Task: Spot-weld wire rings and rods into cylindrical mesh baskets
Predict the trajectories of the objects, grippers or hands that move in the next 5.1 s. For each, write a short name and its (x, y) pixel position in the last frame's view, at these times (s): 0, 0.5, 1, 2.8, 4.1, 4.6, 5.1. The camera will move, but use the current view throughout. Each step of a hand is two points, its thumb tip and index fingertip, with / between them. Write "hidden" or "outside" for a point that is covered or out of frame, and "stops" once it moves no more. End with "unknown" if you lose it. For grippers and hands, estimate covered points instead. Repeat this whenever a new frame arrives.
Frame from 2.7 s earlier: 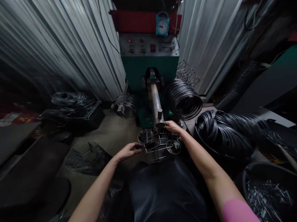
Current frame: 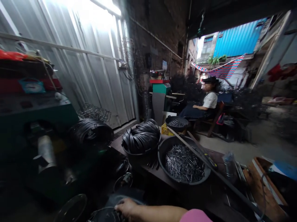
round wire grid frame: (106, 216) (108, 212) outside outside outside outside outside
right hand: (116, 209)/(115, 209) (117, 209)/(116, 210) (118, 202)/(116, 204) (110, 140)/(111, 141) unknown

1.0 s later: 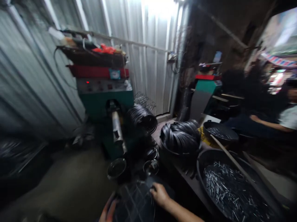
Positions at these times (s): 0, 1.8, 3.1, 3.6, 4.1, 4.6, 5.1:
round wire grid frame: (135, 202) (136, 212) (134, 195) (134, 195) (135, 203) (135, 212) (135, 211)
wire ring: hidden (154, 133) hidden hidden hidden (133, 213) (133, 212)
pair of wire rings: hidden hidden (87, 141) (91, 144) (44, 178) (62, 199) (80, 219)
left hand: (118, 191)/(117, 186) (119, 196)/(123, 191) (103, 155)/(97, 147) (104, 152)/(103, 152) (59, 174)/(50, 167) (111, 210)/(114, 203) (115, 211)/(115, 201)
right hand: (152, 188)/(150, 188) (153, 129)/(153, 130) unknown

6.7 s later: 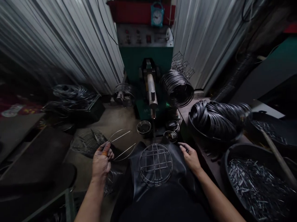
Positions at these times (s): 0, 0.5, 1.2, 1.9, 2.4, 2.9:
pair of wire rings: (121, 146) (144, 140) (153, 159) (156, 162) stops
left hand: (113, 144)/(111, 144) (129, 140)/(130, 140) (140, 149)/(139, 145) (144, 158)/(144, 153) stops
right hand: (182, 146)/(178, 144) (185, 134)/(181, 130) (167, 149)/(163, 145) (169, 152)/(164, 147) (169, 153)/(166, 149) (170, 155)/(168, 150)

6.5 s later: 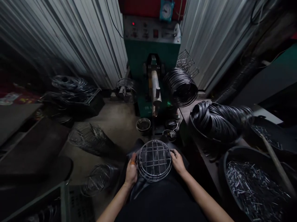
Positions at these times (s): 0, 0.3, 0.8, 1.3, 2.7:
right hand: (170, 151)/(167, 151) (170, 152)/(167, 148) (169, 154)/(165, 149) (169, 160)/(167, 149) (170, 151)/(169, 153)

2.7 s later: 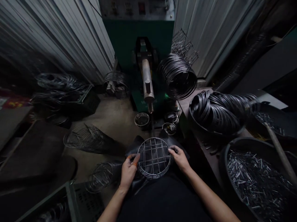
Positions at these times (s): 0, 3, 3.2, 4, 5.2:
round wire grid frame: (154, 158) hidden (157, 149) (155, 133) (153, 124)
right hand: (168, 149)/(168, 151) (186, 161)/(185, 157) (182, 159)/(180, 155) (159, 136)/(154, 135) (155, 131)/(152, 130)

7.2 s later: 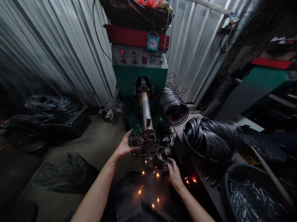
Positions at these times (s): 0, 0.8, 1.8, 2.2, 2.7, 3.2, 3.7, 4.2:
round wire grid frame: hidden (145, 158) (149, 162) (148, 154) (149, 153) (147, 150) (148, 145) (147, 142)
right hand: (168, 161)/(167, 158) (173, 176)/(172, 175) (153, 169)/(149, 166) (151, 162)/(146, 161) (151, 160)/(147, 159) (151, 151)/(148, 150) (164, 155)/(163, 155) (172, 167)/(172, 167)

